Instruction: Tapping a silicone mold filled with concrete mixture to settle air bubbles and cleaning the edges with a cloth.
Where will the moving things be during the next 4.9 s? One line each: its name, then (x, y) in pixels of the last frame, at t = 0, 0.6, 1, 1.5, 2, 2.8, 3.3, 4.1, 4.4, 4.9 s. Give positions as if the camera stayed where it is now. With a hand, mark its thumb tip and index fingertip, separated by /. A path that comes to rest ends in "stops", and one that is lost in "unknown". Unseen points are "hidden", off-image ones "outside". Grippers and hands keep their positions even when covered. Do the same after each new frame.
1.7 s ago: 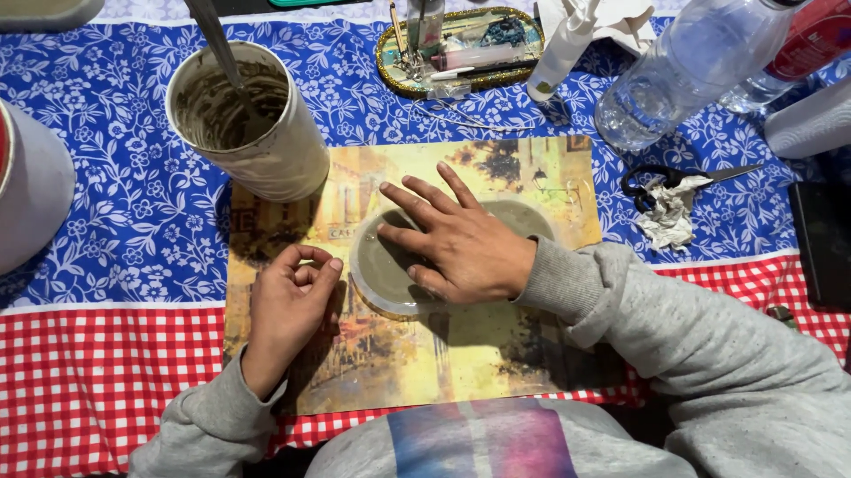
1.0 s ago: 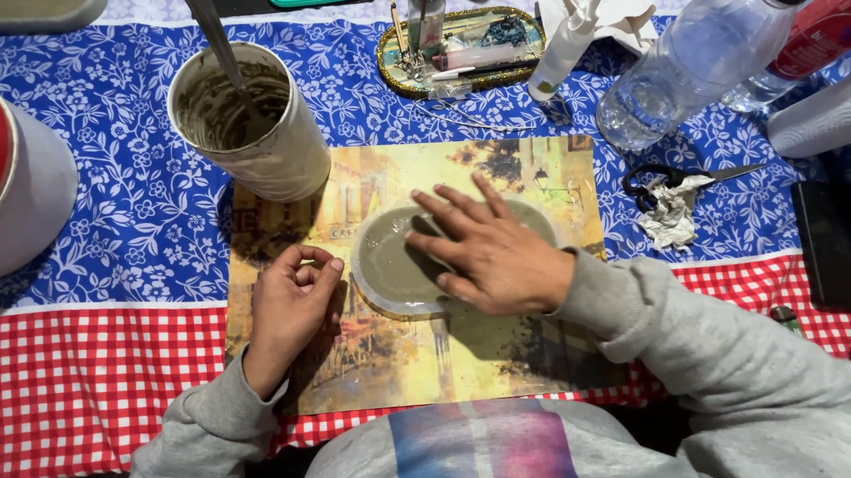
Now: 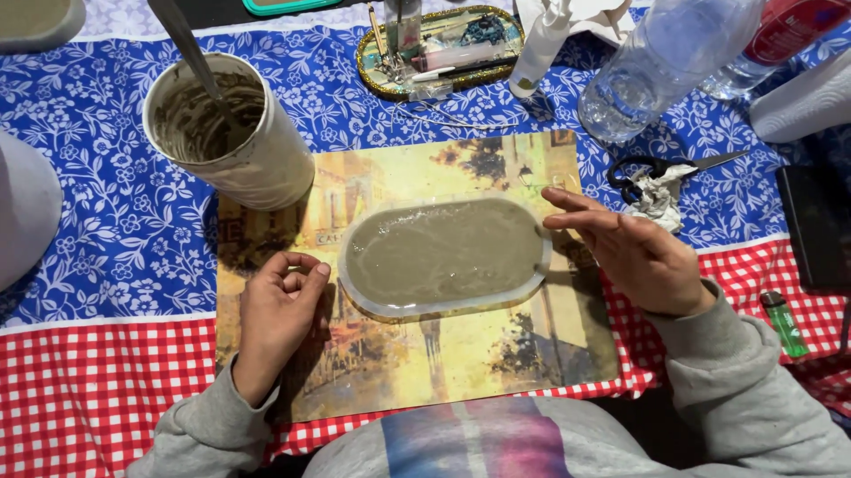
crumpled stained white tissue: (660, 197) (653, 201) (661, 200) (496, 419) (485, 417) (585, 298) (588, 249) (572, 216) (574, 214) (581, 204)
left hand: (326, 267)/(320, 269) (326, 267)/(320, 269) (321, 275)/(315, 271) (482, 413)/(502, 386) (482, 403)/(447, 343) (378, 343)/(377, 306) (321, 253)/(332, 262) (327, 256)/(334, 263) (324, 257)/(331, 262) (343, 289)/(348, 312)
right hand: (615, 224)/(551, 224) (652, 209)/(662, 184) (673, 203)/(683, 204) (499, 412)/(477, 399) (495, 406)/(446, 365) (607, 303)/(608, 284) (558, 224)/(557, 230) (547, 233)/(547, 231) (546, 231)/(549, 229) (550, 208)/(549, 211)

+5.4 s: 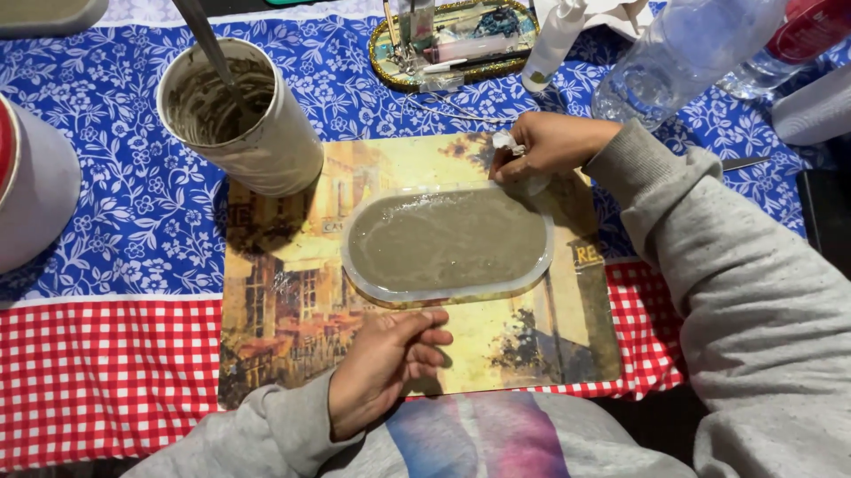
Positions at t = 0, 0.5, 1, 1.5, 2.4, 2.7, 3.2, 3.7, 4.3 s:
oval silicone mold filled with concrete: (447, 242) (451, 237) (451, 235) (454, 241) (442, 208) (439, 190) (443, 197) stops
crumpled stained white tissue: (508, 143) (501, 141) (501, 136) (602, 206) (575, 170) (567, 154) (526, 333) (507, 369) (488, 365)
left hand: (429, 316)/(443, 322) (429, 293)/(443, 298) (419, 292)/(438, 299) (329, 251)/(336, 260) (335, 202)/(336, 212) (333, 186)/(331, 193) (473, 344)/(481, 277) (489, 394)/(490, 367) (472, 385)/(473, 358)
right hand: (502, 181)/(496, 175) (504, 180)/(522, 172) (505, 175)/(512, 165) (576, 219)/(567, 223) (546, 189)/(546, 192) (542, 169)/(543, 172) (542, 334)/(540, 297) (516, 352)/(511, 346) (503, 372)/(504, 351)

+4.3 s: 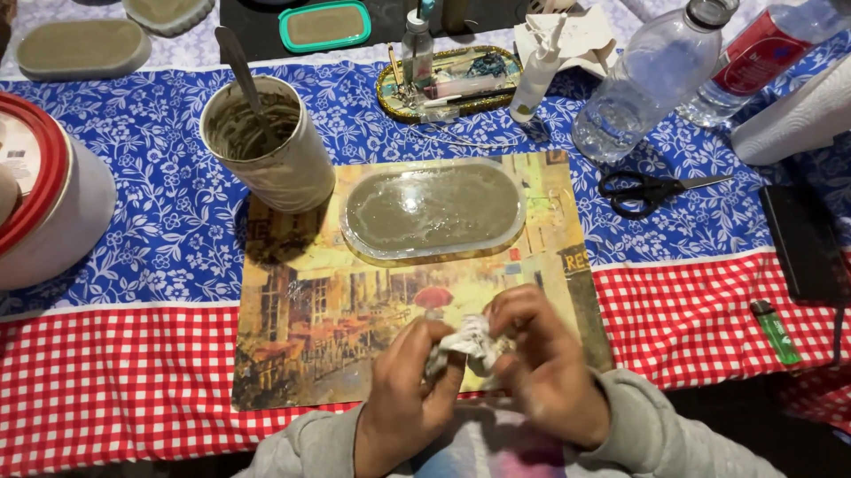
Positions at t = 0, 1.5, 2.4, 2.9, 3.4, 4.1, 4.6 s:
crumpled stained white tissue: (471, 344) (590, 323) (546, 310) hidden hidden (457, 351) (457, 358)
left hand: (457, 364)/(456, 337) (450, 361)/(524, 333) (439, 409)/(528, 340) (388, 328)/(455, 280) (337, 316)/(407, 316) (464, 330)/(441, 251) (428, 337)/(509, 320)
right hand: (483, 348)/(484, 331) (580, 328)/(544, 291) (557, 273)/(525, 311) (435, 437)/(401, 328) (465, 448)/(397, 356) (455, 364)/(425, 343) (458, 354)/(469, 400)

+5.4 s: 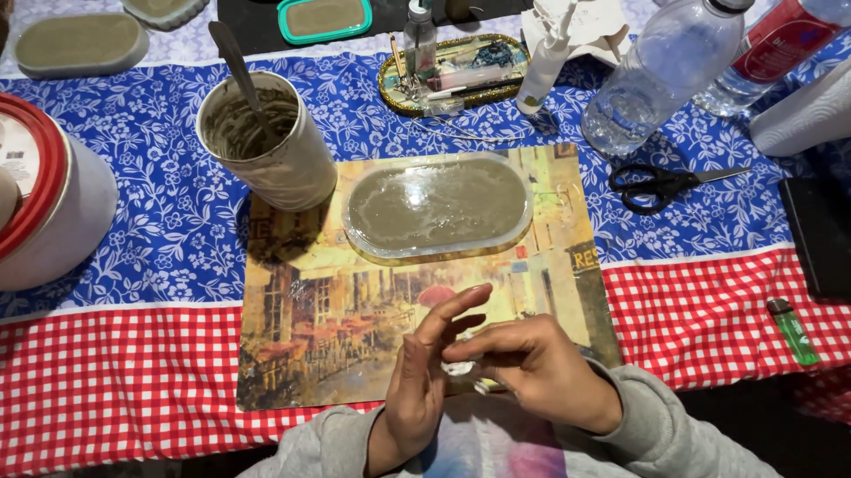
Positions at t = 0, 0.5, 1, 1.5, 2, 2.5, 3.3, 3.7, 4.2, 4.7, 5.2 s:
crumpled stained white tissue: (461, 365) (428, 337) (389, 303) (468, 290) (533, 280) (587, 271) (488, 262) (466, 250) (461, 250) (438, 253) (472, 246)
left hand: (406, 335)/(479, 296) (414, 303)/(478, 267) (361, 281)/(381, 233) (493, 373)/(449, 371) (491, 411)/(461, 285) (320, 397)/(339, 287) (317, 392)/(370, 318) (315, 385)/(371, 316) (321, 378)/(377, 318) (325, 376)/(380, 324) (328, 376)/(382, 324)
right hand: (477, 368)/(453, 357) (471, 406)/(432, 309) (553, 287)/(436, 275) (559, 324)/(424, 346) (474, 363)/(430, 361) (584, 283)/(584, 261) (502, 283)/(492, 264) (483, 275)/(471, 260) (483, 274)/(465, 248) (447, 281)/(439, 256) (480, 277)/(473, 255)

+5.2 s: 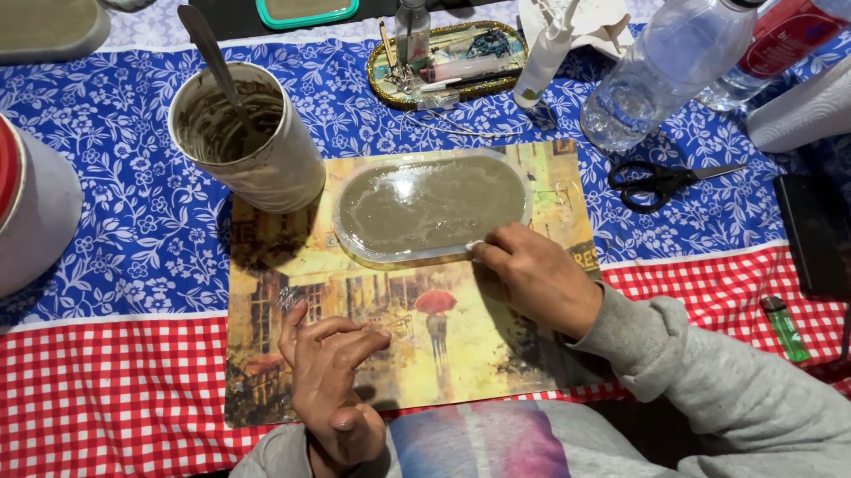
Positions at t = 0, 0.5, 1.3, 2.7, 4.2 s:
crumpled stained white tissue: (473, 247) (506, 317) (456, 331) (439, 273) (463, 344)
left hand: (335, 406)/(385, 336) (371, 329)/(427, 296) (436, 326)/(438, 302) (435, 300)/(437, 280) (459, 339)/(474, 325)
right hand: (482, 279)/(475, 256) (522, 326)/(515, 301) (475, 327)/(465, 321) (492, 360)/(479, 351) (479, 352)/(479, 337)

